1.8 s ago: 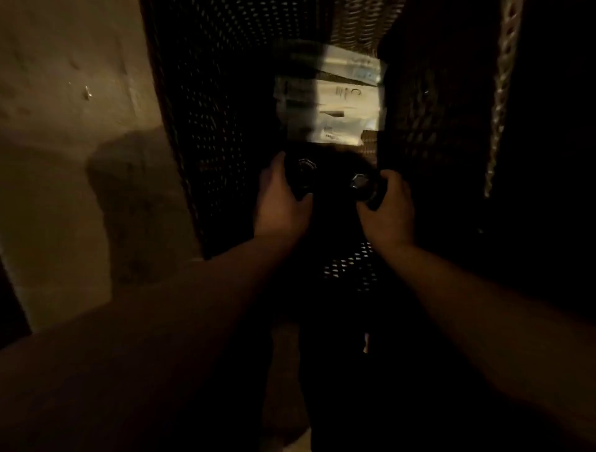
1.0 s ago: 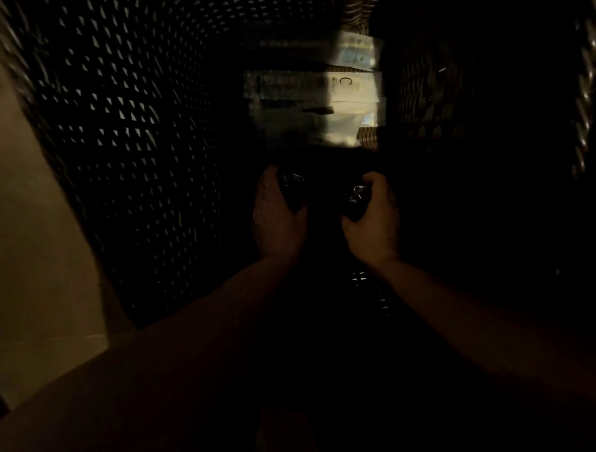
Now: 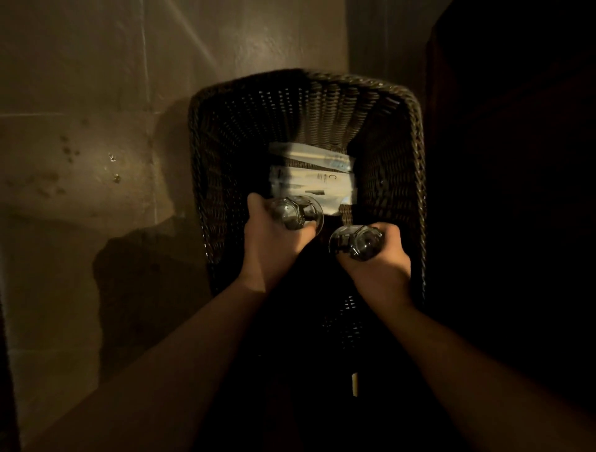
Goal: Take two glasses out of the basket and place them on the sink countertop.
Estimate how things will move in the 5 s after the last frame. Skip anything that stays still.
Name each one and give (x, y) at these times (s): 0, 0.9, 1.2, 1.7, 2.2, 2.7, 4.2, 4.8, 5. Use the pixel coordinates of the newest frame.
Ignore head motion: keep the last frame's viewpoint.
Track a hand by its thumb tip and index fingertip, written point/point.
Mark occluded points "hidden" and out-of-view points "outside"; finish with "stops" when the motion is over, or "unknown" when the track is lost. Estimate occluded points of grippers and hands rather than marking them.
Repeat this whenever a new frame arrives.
clear faceted drinking glass: (298, 213) (323, 183) hidden hidden hidden hidden hidden hidden hidden
clear faceted drinking glass: (357, 242) (564, 268) hidden hidden hidden hidden hidden hidden hidden
left hand: (313, 226)/(280, 209) (351, 226)/(290, 171) unknown
right hand: (339, 252)/(368, 228) (404, 267)/(487, 220) unknown

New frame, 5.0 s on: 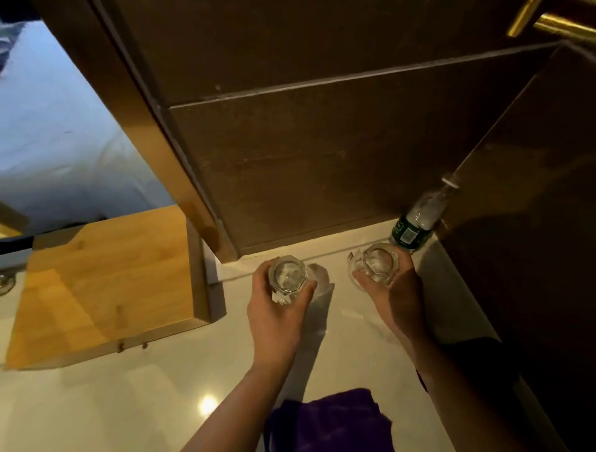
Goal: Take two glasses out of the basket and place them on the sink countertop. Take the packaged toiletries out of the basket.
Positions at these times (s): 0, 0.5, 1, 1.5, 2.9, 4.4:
clear faceted drinking glass: (290, 279) (305, 261) (307, 272) (307, 267) (307, 307) hidden
clear faceted drinking glass: (375, 264) (377, 254) (377, 249) (375, 254) (384, 301) hidden
left hand: (314, 284)/(286, 261) (325, 272)/(295, 248) (326, 288)/(299, 260) (327, 279)/(300, 252) outside outside
right hand: (356, 270)/(380, 248) (359, 265)/(386, 242) (359, 263)/(380, 238) (356, 264)/(379, 239) outside/(293, 397) outside

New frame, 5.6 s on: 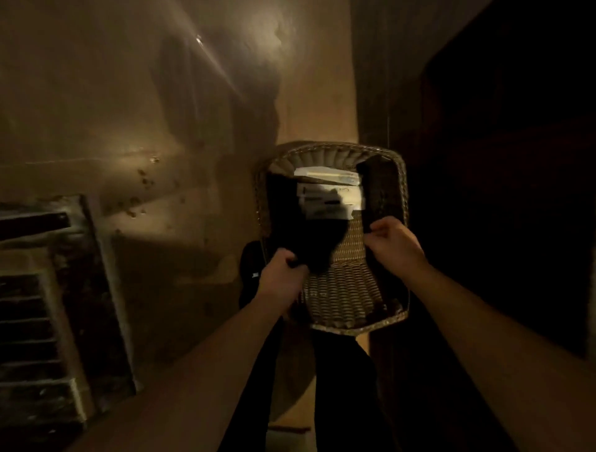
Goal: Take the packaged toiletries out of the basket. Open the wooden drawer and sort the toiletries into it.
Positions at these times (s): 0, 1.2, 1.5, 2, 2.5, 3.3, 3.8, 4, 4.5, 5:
bunch of white toiletry packets: (330, 193) (327, 210) (333, 221) (357, 331) hidden hidden hidden hidden hidden hidden
left hand: (304, 269)/(300, 265) (329, 212)/(324, 212) (329, 218)/(330, 217) (364, 324)/(374, 315) unknown
right hand: (364, 236)/(369, 231) (329, 215)/(330, 207) (330, 220)/(327, 215) (368, 321)/(354, 332) unknown

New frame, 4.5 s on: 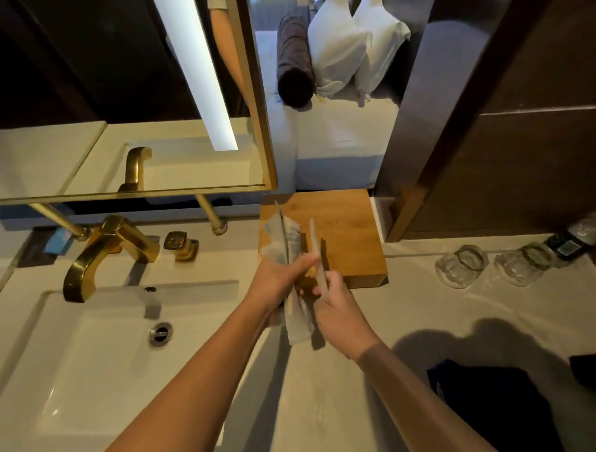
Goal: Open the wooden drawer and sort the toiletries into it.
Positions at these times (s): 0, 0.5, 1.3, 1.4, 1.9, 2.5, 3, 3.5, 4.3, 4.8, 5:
bunch of white toiletry packets: (290, 275) (280, 240) (281, 243) (280, 247) (278, 251) (291, 255) (286, 248) stops
wooden drawer: (331, 282) (331, 282) (321, 282) (320, 284) (325, 288) (327, 303) (326, 306) (328, 313) (327, 330) stops
left hand: (320, 257)/(314, 257) (296, 231)/(293, 231) (302, 244)/(291, 245) (300, 246)/(291, 246) (297, 248)/(292, 251) (291, 265)/(295, 244) (308, 266)/(278, 219) (309, 266)/(284, 221) (308, 267)/(284, 222) (302, 255)/(285, 221) (301, 253)/(285, 221)
right hand: (313, 294)/(311, 273) (318, 295)/(317, 291) (321, 287)/(319, 291) (320, 287)/(318, 293) (322, 301)/(322, 308) (323, 335)/(325, 342) (323, 337)/(325, 343) (323, 355)/(327, 366) (321, 394)/(329, 406) (325, 396)/(331, 407) (323, 399)/(330, 411)

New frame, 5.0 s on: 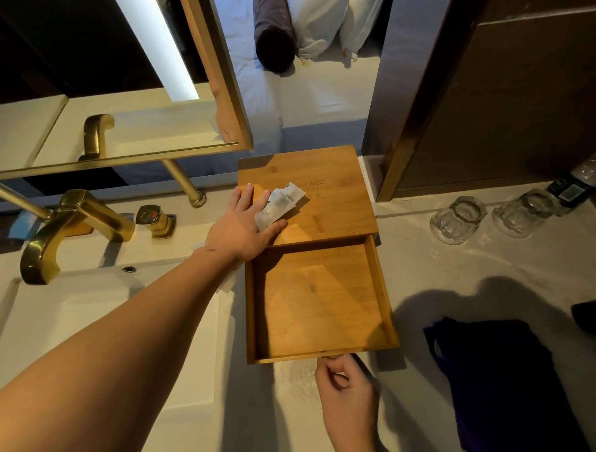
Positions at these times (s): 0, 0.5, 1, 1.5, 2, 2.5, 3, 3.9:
bunch of white toiletry packets: (271, 212) (275, 209) (235, 230) (279, 382) (257, 384) (212, 387) (213, 374) (231, 370)
wrapped toothbrush packet: hidden hidden hidden hidden (330, 354) (312, 275) (314, 265) (310, 256)
left hand: (283, 219)/(265, 187) (270, 223)/(267, 192) (245, 219)/(247, 220) (283, 333)/(299, 328) (258, 349)/(272, 343) (213, 351)/(221, 343) (217, 337)/(223, 329) (240, 335)/(246, 328)
right hand: (315, 368)/(322, 379) (325, 367)/(321, 371) (345, 319)/(342, 307) (275, 357)/(278, 353) (306, 339)/(300, 346) (294, 276)/(290, 270) (318, 278)/(315, 276) (316, 289)/(314, 254)

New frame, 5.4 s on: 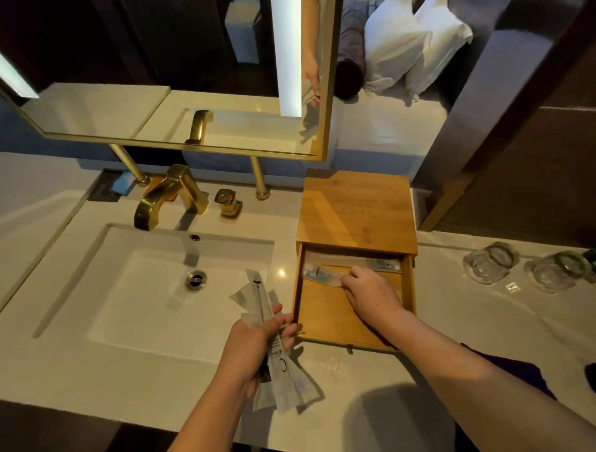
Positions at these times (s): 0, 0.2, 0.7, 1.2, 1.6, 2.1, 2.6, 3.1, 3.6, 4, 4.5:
bunch of white toiletry packets: (273, 347) (272, 351) (273, 347) (276, 342) (303, 338) (302, 359) (287, 360) (299, 355) (306, 368) (291, 368) (301, 353)
white wrapped comb packet: hidden hidden hidden hidden (311, 331) (351, 303) (349, 292) (355, 295) stops
toiletry packet with black label: hidden hidden hidden hidden hidden (313, 350) (296, 349) (307, 344) (319, 325) (338, 310) (333, 308)
left hand: (286, 320)/(285, 310) (284, 323)/(282, 313) (283, 320)/(283, 310) (284, 308)/(290, 304) (314, 302)/(324, 301) (304, 320)/(312, 314) (289, 324)/(297, 316) (298, 316)/(305, 309) (317, 328)/(318, 321) (307, 315)/(313, 322) (315, 299)/(320, 311)
right hand: (346, 285)/(341, 283) (346, 292)/(342, 286) (352, 295)/(345, 285) (345, 295)/(338, 280) (300, 327)/(306, 326) (351, 292)/(345, 288) (343, 295)/(346, 283) (331, 297)/(333, 290) (326, 329)/(321, 332) (346, 312)/(340, 311) (335, 312)/(339, 307)

